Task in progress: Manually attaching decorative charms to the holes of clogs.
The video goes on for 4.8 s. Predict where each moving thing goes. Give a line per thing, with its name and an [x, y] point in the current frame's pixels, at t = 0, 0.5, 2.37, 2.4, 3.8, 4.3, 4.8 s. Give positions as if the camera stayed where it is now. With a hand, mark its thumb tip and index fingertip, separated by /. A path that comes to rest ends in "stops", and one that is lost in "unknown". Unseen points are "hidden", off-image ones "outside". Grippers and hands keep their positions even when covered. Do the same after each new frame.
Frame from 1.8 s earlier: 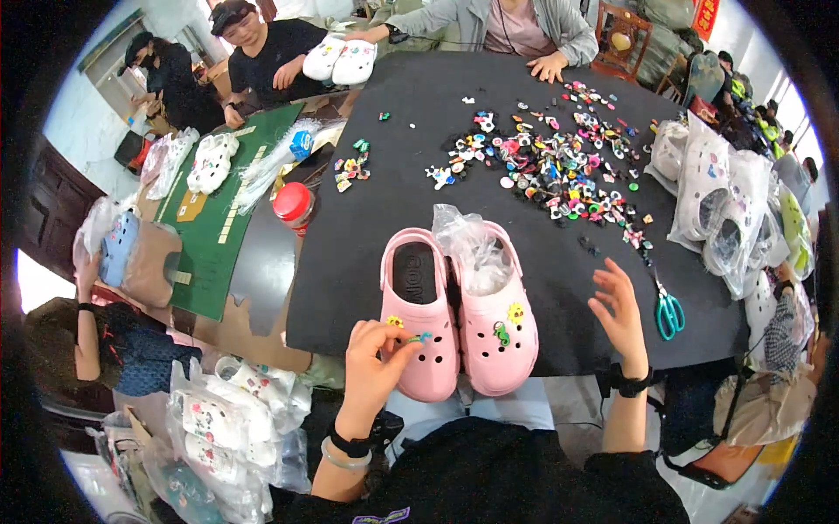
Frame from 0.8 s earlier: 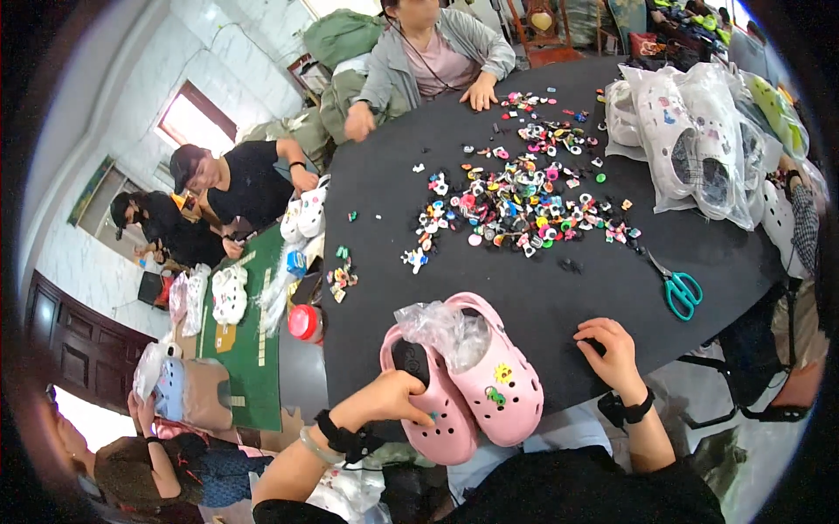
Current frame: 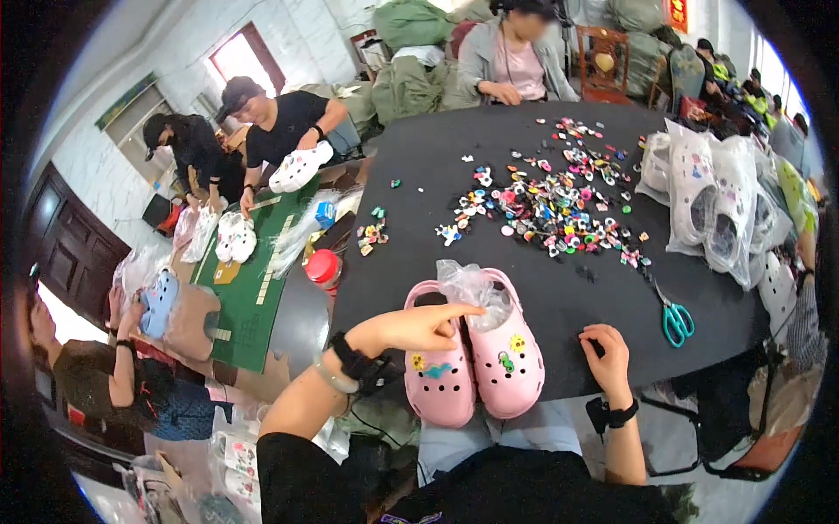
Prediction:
pair of pink clogs: [473, 351] [467, 359] [252, 348] [253, 346] [266, 336] stops
left hand: [452, 347]/[482, 311] [470, 362]/[469, 351] [281, 345]/[267, 338] [293, 352]/[276, 342] [321, 337]/[312, 326] [402, 352]/[384, 333] [418, 352]/[404, 333]
right hand: [586, 341]/[587, 336] [592, 345]/[593, 342] [607, 334]/[606, 332] [610, 336]/[610, 332] [579, 344]/[580, 339] [635, 305]/[629, 289] [698, 285]/[697, 277]

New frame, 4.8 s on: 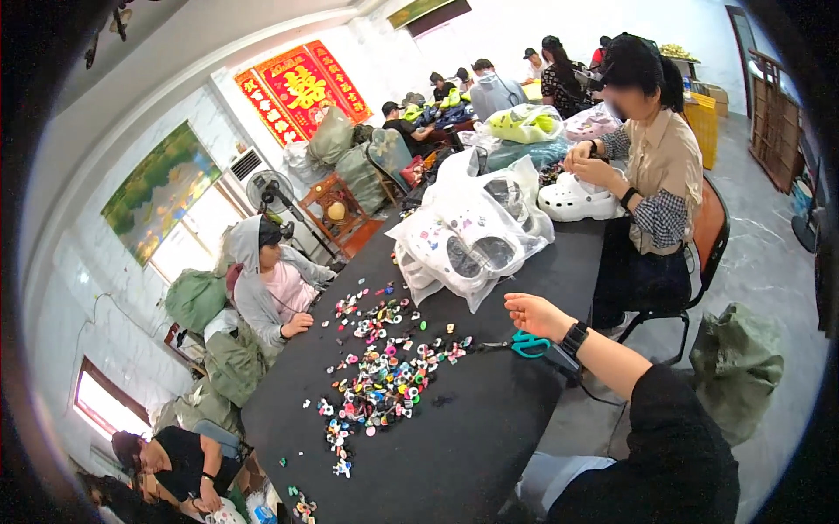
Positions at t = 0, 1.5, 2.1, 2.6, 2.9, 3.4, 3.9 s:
teal-handled scissors: [522, 345] [522, 345] [520, 345] [516, 357] [467, 463] outside outside
right hand: [510, 302]/[505, 298] [560, 297]/[555, 295] [531, 336]/[528, 328] [524, 371]/[518, 353] [481, 450]/[469, 452] [449, 520]/[438, 523] [508, 412]/[493, 411]

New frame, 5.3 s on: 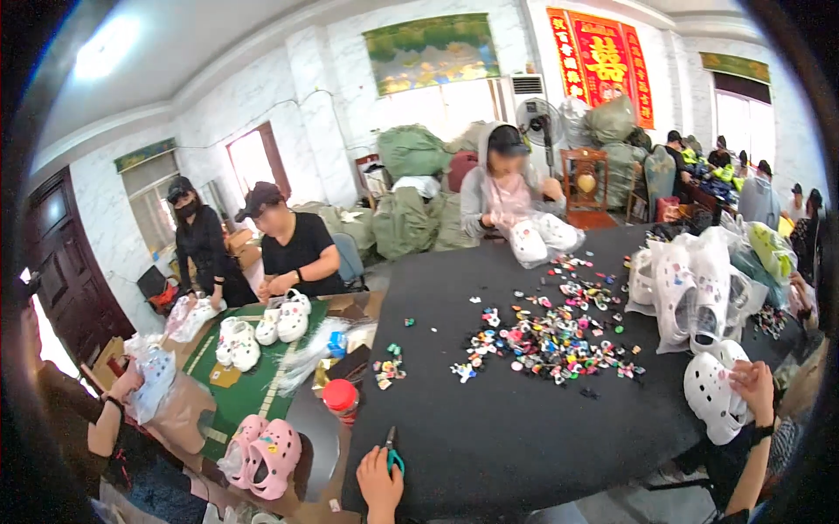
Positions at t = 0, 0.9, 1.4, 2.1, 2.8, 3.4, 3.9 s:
pair of white clogs: [720, 389] [715, 379] [613, 409] [488, 446] [490, 450] [493, 460] [496, 458]
left hand: [395, 466]/[384, 451] [398, 465]/[385, 450] [397, 464]/[386, 448] [391, 462]/[381, 446] [469, 485]/[432, 448] [462, 494]/[442, 475] [465, 484]/[453, 477]
right hand: [737, 393]/[751, 368] [731, 383]/[745, 359] [648, 423]/[655, 397] [529, 416]/[503, 394] [535, 490]/[553, 440] [525, 485]/[540, 453] [524, 474]/[531, 460]

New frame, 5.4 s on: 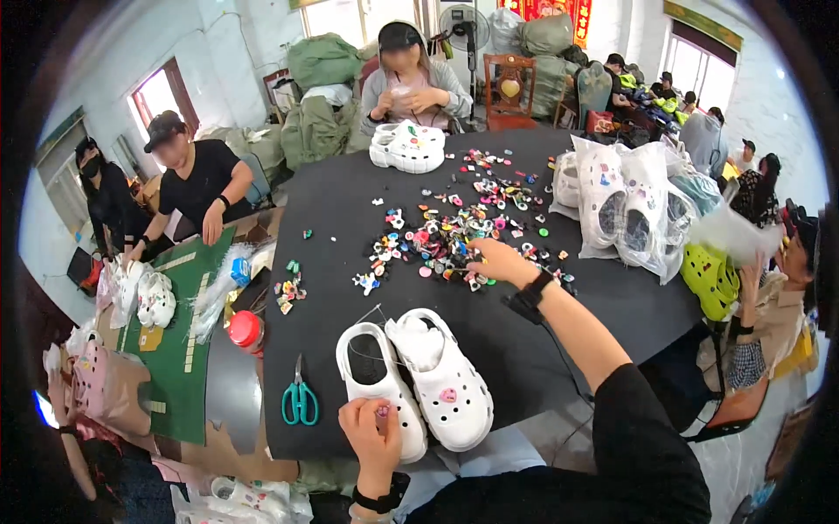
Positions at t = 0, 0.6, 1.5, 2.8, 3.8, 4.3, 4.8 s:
right hand: [465, 270]/[467, 248] [490, 250]/[483, 242] [485, 265]/[483, 248] [485, 252]/[483, 248] [491, 270]/[492, 260] [486, 270]/[483, 265] [487, 273]/[486, 267]

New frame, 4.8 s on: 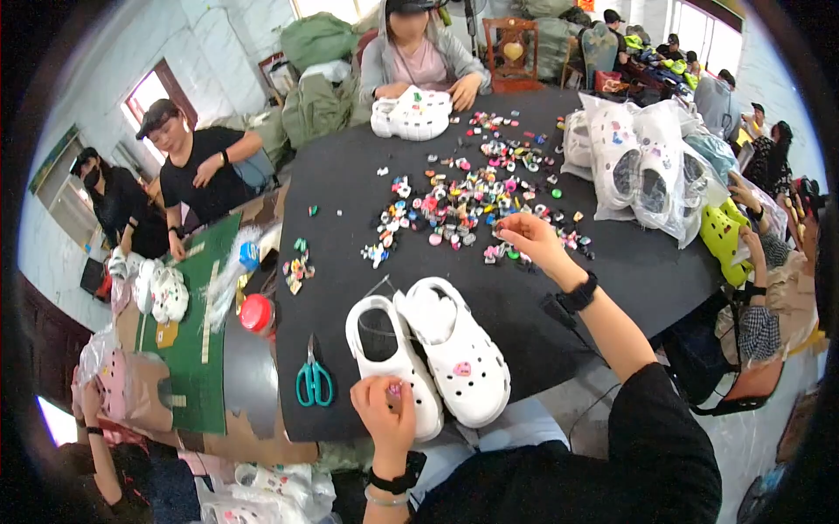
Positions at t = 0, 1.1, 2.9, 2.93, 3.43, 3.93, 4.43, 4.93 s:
dark red bow charm: [498, 229] [467, 351] stops
dark red bow charm: hidden hidden hidden hidden [469, 213] [491, 281] [466, 417] [364, 396]
left hand: [403, 388]/[394, 384] [401, 393]/[391, 389] [400, 391]/[390, 386] [400, 390]/[391, 385] [404, 393]/[394, 389] [400, 388]/[391, 385] [434, 444]/[415, 425] [363, 404]/[358, 399]
right hand: [500, 238]/[499, 232] [476, 350]/[475, 345] [455, 230]/[447, 224] [455, 228]/[449, 221] [473, 214]/[469, 213] [498, 280]/[488, 275] [452, 436]/[448, 426] [440, 419]/[426, 406]

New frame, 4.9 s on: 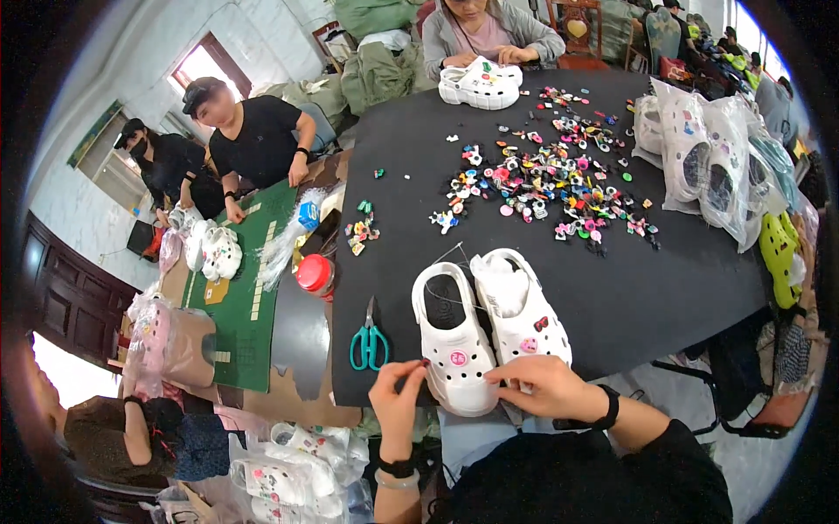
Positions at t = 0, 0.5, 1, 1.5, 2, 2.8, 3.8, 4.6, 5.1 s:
dark red bow charm: [425, 363] [438, 350] stops
left hand: [421, 371]/[416, 366] [433, 359]/[429, 355] [429, 359]/[422, 356] [433, 360]/[434, 337] [442, 359]/[437, 344] [412, 346]/[406, 333] [441, 370]/[433, 358] [457, 370]/[449, 359] [469, 389]/[430, 363]
right hand: [500, 395]/[489, 379] [513, 387]/[506, 378] [509, 390]/[504, 383] [508, 388]/[501, 381] [510, 389]/[507, 383] [573, 344]/[573, 328] [531, 366]/[534, 344] [526, 358]/[523, 344] [558, 355]/[563, 322]

